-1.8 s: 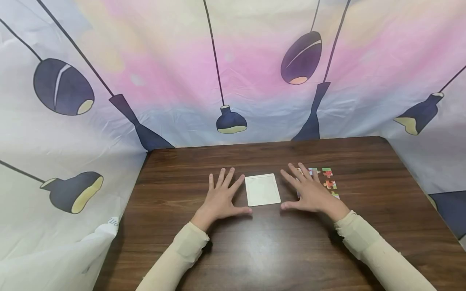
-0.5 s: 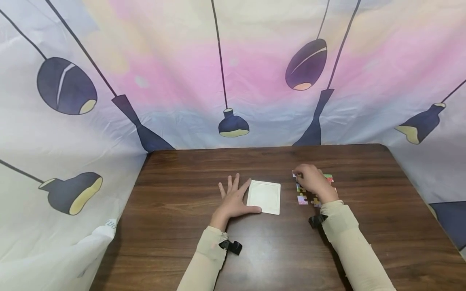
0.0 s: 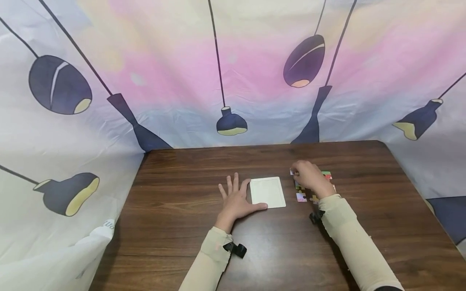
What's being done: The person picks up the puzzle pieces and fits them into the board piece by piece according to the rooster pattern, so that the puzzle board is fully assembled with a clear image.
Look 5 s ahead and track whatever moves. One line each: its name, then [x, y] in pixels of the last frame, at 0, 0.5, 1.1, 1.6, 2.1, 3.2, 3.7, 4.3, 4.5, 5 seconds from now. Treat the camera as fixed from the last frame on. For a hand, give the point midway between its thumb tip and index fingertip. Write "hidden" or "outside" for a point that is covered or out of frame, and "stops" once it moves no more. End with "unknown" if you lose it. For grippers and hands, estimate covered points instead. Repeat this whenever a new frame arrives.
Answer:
corner puzzle piece with red sun and rooster head: [294, 172] [280, 177] [262, 185] [261, 185] [258, 186] stops
light blue edge puzzle piece: [313, 175] [313, 175] [313, 175] [313, 175] [313, 175] [312, 175] [311, 174] [307, 172] [301, 172] [284, 175]
right hand: [287, 174] [271, 178] [257, 188] [255, 190] [250, 190] [307, 174] [309, 177] [302, 174] [296, 174] [280, 177]

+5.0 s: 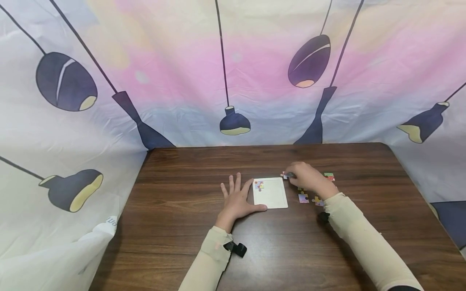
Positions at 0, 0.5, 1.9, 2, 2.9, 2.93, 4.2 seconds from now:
light blue edge puzzle piece: [286, 175] [275, 180] [268, 184] stops
right hand: [282, 178] [270, 182] [260, 187] [260, 187] [288, 172] [291, 171] [330, 174]

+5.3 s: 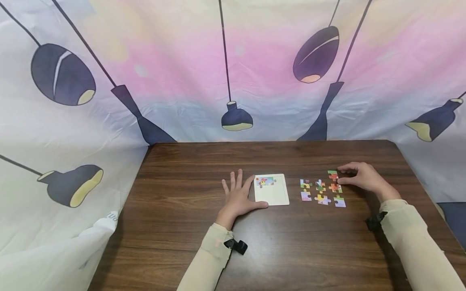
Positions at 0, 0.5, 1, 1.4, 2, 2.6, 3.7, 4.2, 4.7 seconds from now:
green and red corner puzzle piece: [333, 175] [333, 175] [333, 176] [333, 174] [319, 169] [294, 173] [279, 181] stops
right hand: [332, 175] [331, 175] [331, 175] [330, 174] [317, 170] [292, 173] [275, 181] [274, 182] [271, 182]

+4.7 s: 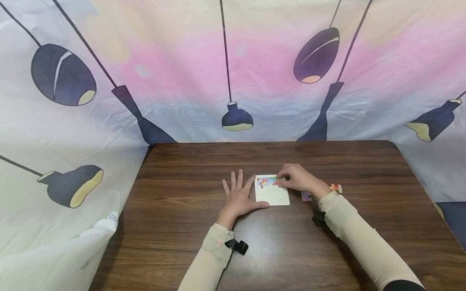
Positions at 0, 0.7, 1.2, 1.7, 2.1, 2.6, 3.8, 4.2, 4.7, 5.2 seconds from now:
purple, green and yellow edge puzzle piece: [305, 184] [305, 184] [305, 184] [305, 184] [306, 184] [305, 184] [297, 180] [288, 180] [276, 183] [265, 187]
right hand: [271, 182] [271, 182] [293, 175] [305, 182] [306, 185] [306, 186] [297, 183] [288, 182] [276, 184] [265, 187]

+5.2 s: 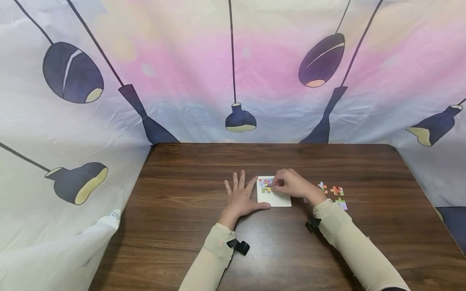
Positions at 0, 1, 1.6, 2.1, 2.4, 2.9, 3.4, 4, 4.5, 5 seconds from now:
right hand: [267, 188] [264, 191] [267, 188] [309, 179] [321, 183] [321, 188] [321, 190] [321, 189] stops

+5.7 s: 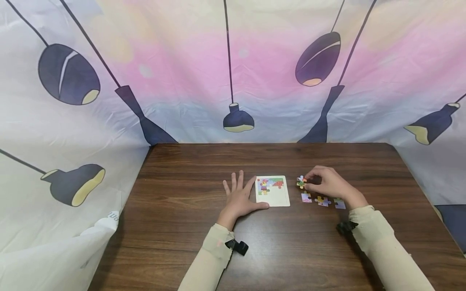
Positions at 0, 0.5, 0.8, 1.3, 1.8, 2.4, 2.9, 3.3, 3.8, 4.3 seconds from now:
green multicolored center puzzle piece: [301, 182] [288, 185] [282, 188] [274, 190] stops
right hand: [300, 184] [286, 187] [279, 188] [272, 189] [269, 191] [269, 192] [269, 191] [280, 183] [312, 176] [331, 179]

